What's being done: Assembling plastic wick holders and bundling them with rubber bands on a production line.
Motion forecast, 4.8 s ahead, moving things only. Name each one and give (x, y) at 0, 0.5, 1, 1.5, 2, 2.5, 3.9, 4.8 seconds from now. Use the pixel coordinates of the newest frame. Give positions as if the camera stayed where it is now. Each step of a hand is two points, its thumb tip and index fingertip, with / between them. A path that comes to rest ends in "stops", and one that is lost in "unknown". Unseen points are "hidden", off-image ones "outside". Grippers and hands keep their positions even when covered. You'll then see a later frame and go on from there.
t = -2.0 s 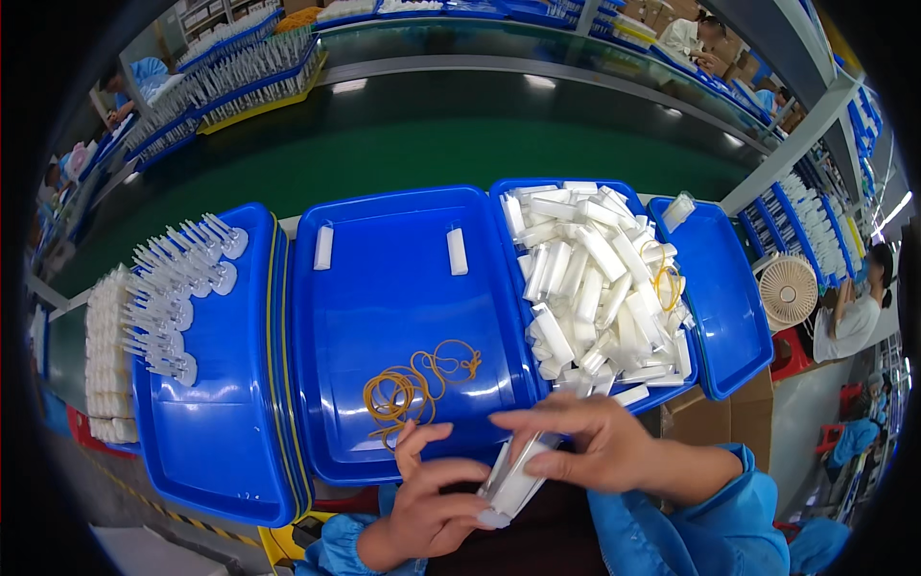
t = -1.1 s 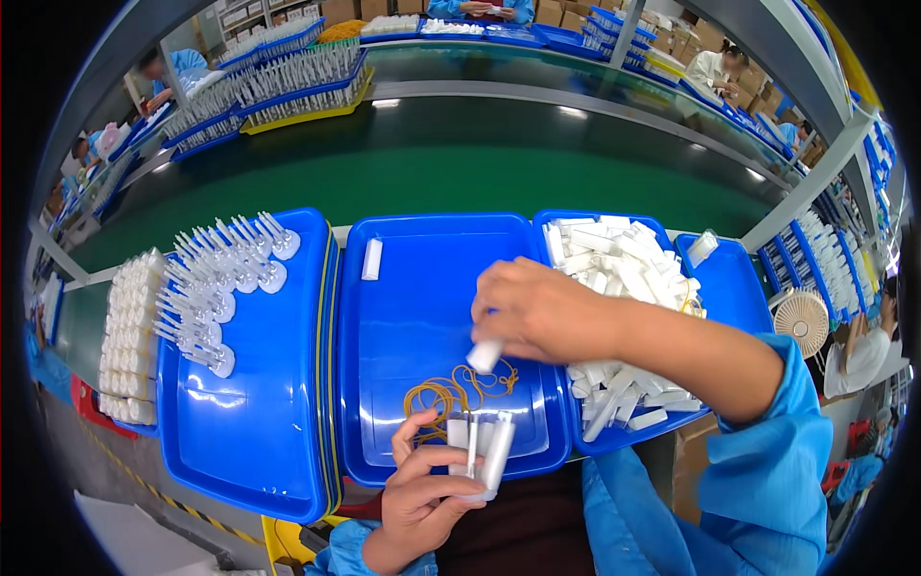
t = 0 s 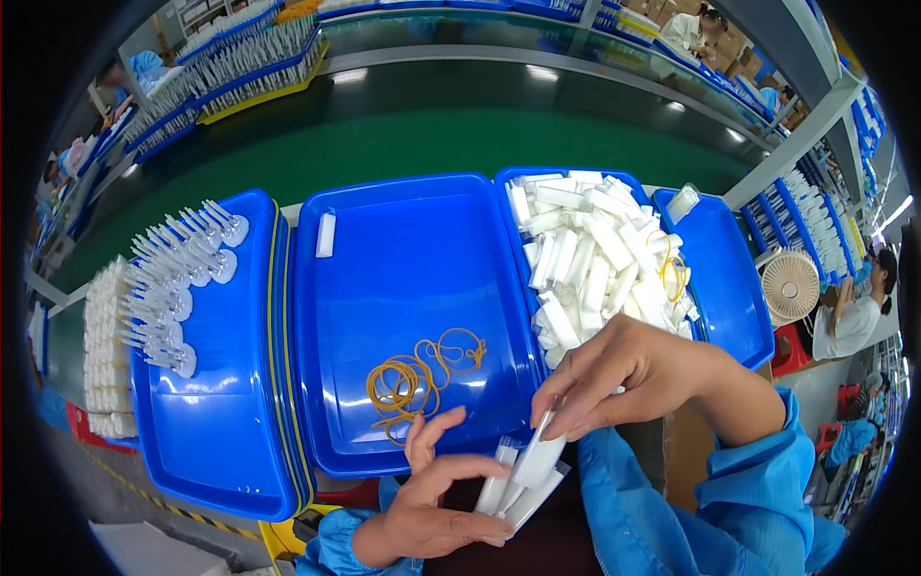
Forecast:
clear plastic wick holder: (515, 492) (515, 503) (501, 536) (430, 498) (385, 455) (442, 536) (736, 234) (702, 205)
white wick in clear sleeve: (540, 454) (537, 483) (496, 531) hidden hidden hidden hidden hidden
yellow rubber band: hidden hidden hidden (430, 355) (420, 371) (532, 466) (741, 230) hidden
left hand: (507, 543)/(515, 530) (507, 552)/(491, 476) outside/(450, 466) (472, 532)/(464, 506) (445, 474)/(410, 450) (490, 543)/(495, 495) (404, 517)/(372, 471) (219, 291)/(217, 278)
right hand: (581, 436)/(553, 432) (577, 464)/(555, 460) (554, 521)/(526, 527) (438, 347)/(424, 337) (441, 360)/(435, 352) (634, 396)/(618, 433) (752, 239)/(762, 222) (448, 181)/(416, 169)

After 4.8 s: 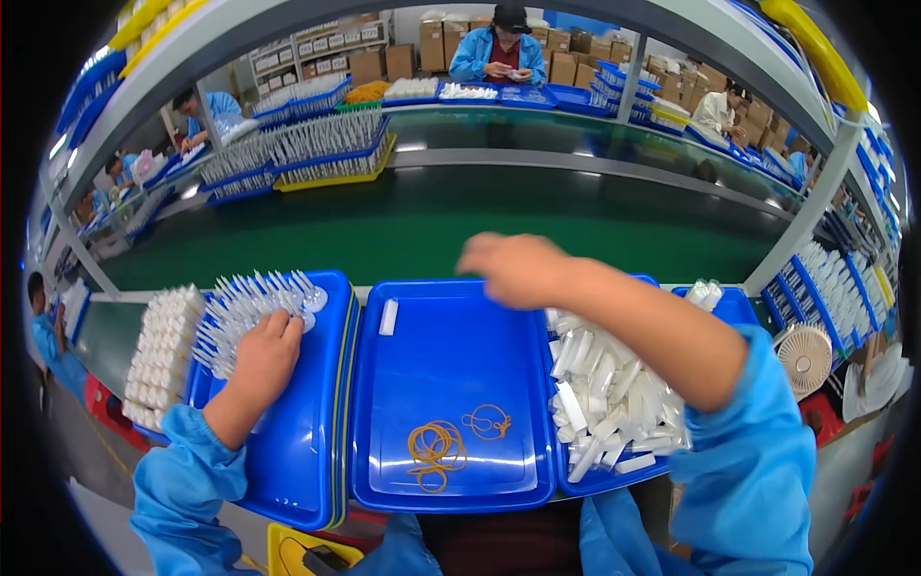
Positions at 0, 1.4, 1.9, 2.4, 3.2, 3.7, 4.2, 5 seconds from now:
clear plastic wick holder: (288, 314) (521, 512) (540, 524) (532, 477) (562, 495) (562, 510) (553, 479) (565, 490)
white wick in clear sleeve: (389, 317) (559, 455) (564, 506) (551, 467) (584, 492) hidden hidden hidden
white wick in clear sleeve: hidden hidden hidden hidden (598, 438) (592, 494) (560, 471) hidden
left hand: (295, 340)/(296, 329) (508, 535)/(504, 527) (528, 539)/(528, 534) (534, 509)/(516, 492) (551, 527)/(558, 518) (553, 521)/(542, 514) (549, 507)/(526, 497) (547, 517)/(545, 517)
right hand: (495, 284)/(470, 271) (572, 430)/(550, 402) (564, 503)/(549, 463) (604, 332)/(621, 317) (607, 408)/(584, 379) (595, 486)/(582, 445) (634, 349)/(643, 307) (617, 410)/(589, 377)

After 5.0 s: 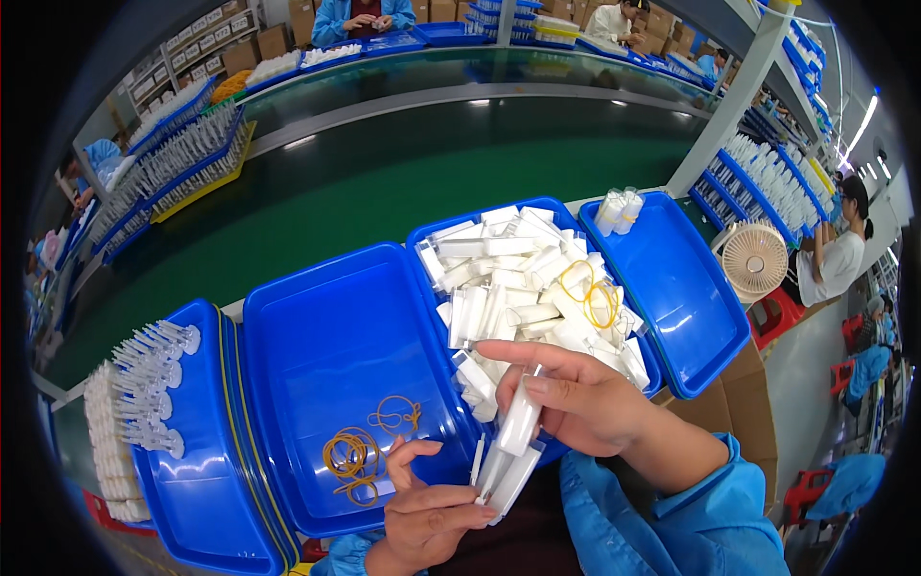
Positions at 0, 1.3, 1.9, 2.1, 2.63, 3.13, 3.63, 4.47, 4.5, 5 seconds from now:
clear plastic wick holder: (499, 481) (461, 480) (487, 494) (484, 494) (475, 511) (424, 563) (357, 563) outside outside (343, 529)
white wick in clear sleeve: hidden (514, 317) (494, 419) (495, 420) (485, 467) (446, 559) hidden hidden hidden hidden
yellow rubber band: hidden hidden hidden hidden hidden hidden (350, 462) (419, 552) (421, 552) (425, 544)
left hand: (489, 515)/(485, 518) (472, 513)/(462, 505) (496, 529)/(496, 520) (494, 531)/(493, 521) (483, 543)/(480, 537) outside/(363, 508) outside/(401, 560) outside outside (417, 538)/(320, 437)
right hand: (526, 387)/(485, 348) (505, 338)/(512, 293) (472, 400)/(461, 378) (474, 404)/(455, 368) (483, 456)/(452, 408) (447, 556)/(405, 528) (374, 476)/(352, 464) (439, 516)/(451, 526) (447, 513)/(461, 527) (540, 556)/(459, 525)

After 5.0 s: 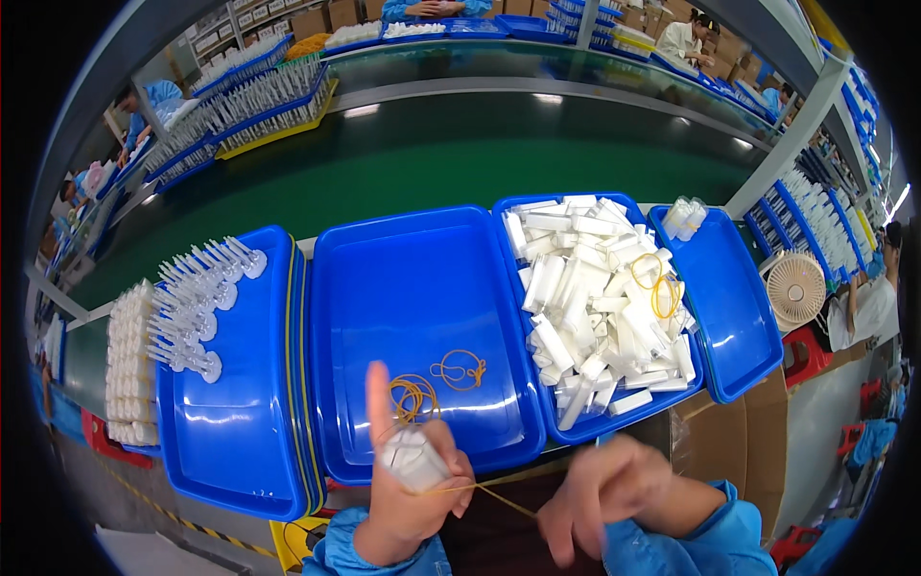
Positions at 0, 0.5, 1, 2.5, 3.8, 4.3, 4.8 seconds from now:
clear plastic wick holder: (413, 459) (556, 464) (700, 217) stops
clear plastic wick holder: hidden hidden (190, 365) (534, 478) (530, 481) (526, 484) (511, 479)
white wick in clear sleeve: hidden hidden hidden (568, 417) (585, 445) (579, 455) (543, 466)
yellow rubber band: (482, 491) (545, 460) hidden hidden hidden hidden hidden
left hand: (471, 486)/(381, 376) (524, 547)/(498, 440) (196, 396)/(190, 360) (517, 507)/(515, 501) (516, 517)/(527, 521) (503, 515)/(520, 521) (510, 495)/(497, 464)
right hand: (594, 512)/(532, 465) (576, 487)/(563, 449) (696, 204)/(705, 207) (567, 416)/(551, 396) (592, 455)/(582, 437) (578, 468)/(563, 450) (537, 477)/(510, 447)

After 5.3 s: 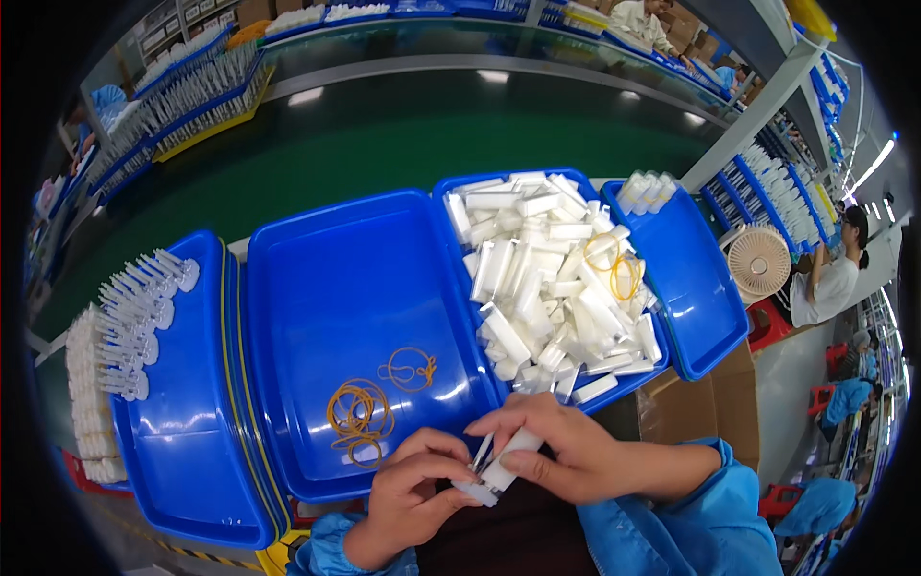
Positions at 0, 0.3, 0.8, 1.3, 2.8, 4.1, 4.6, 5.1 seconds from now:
clear plastic wick holder: (484, 472) (467, 460) (460, 465) (494, 467) (477, 468) (490, 471) (432, 433) (424, 457)
white wick in clear sleeve: (512, 459) (490, 445) (484, 450) (518, 459) hidden hidden hidden hidden
white wick in clear sleeve: hidden hidden (552, 318) (522, 392) (483, 457) hidden hidden hidden
white wick in clear sleeve: hidden hidden hidden hidden hidden (518, 422) (433, 425) hidden
left hand: (485, 498)/(474, 475) (461, 500)/(438, 473) (464, 501)/(445, 491) (487, 496)/(487, 501) (481, 500)/(446, 487) (476, 505)/(484, 517) (439, 472)/(417, 461) (455, 497)/(442, 490)
right hand: (506, 465)/(476, 425) (540, 324)/(535, 248) (555, 307)/(539, 258) (532, 366)/(496, 312) (552, 220)/(526, 191) (515, 424)/(511, 401) (450, 335)/(429, 281) (432, 274)/(416, 266)

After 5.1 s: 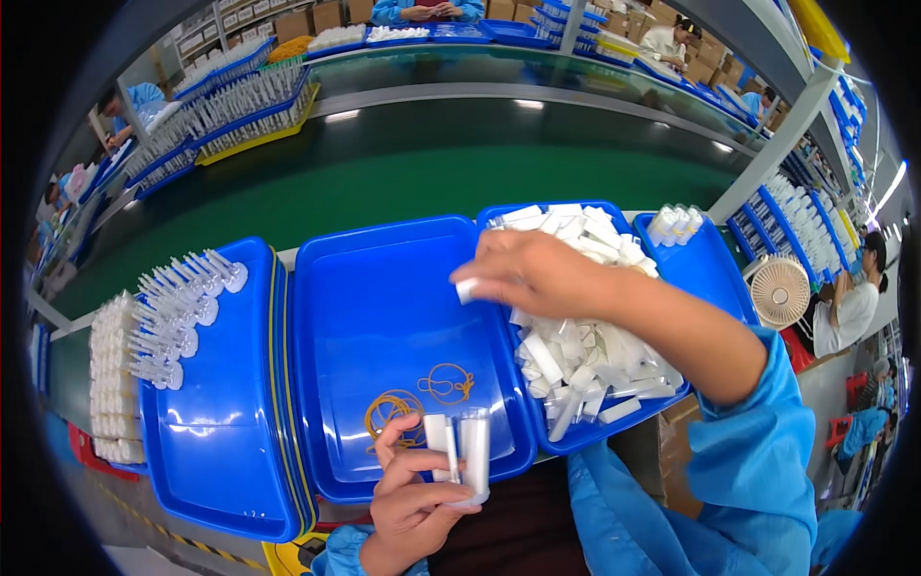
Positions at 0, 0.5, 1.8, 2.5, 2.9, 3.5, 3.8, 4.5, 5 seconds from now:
clear plastic wick holder: (459, 464) (501, 466) (503, 508) (373, 543) (375, 482) (384, 465) (437, 477) (512, 502) (731, 241)
white wick in clear sleeve: (469, 289) (515, 397) (519, 502) hidden hidden hidden hidden hidden hidden
yellow rubber band: hidden hidden hidden (404, 427) (425, 409) (440, 432) (462, 436) (669, 299) (731, 241)
left hand: (484, 503)/(473, 495) (507, 518)/(506, 501) (507, 545)/(423, 445) (427, 563)/(408, 539) (432, 485)/(402, 472) (436, 491)/(409, 462) (473, 483)/(410, 402) (525, 493)/(486, 456) (261, 478)/(223, 433)
right hand: (480, 295)/(464, 286) (508, 380)/(470, 354) (514, 508)/(469, 462) (425, 441)/(425, 429) (453, 420)/(454, 412) (461, 427)/(465, 418) (568, 406)/(549, 432) (536, 534)/(490, 474) (736, 244)/(748, 226)

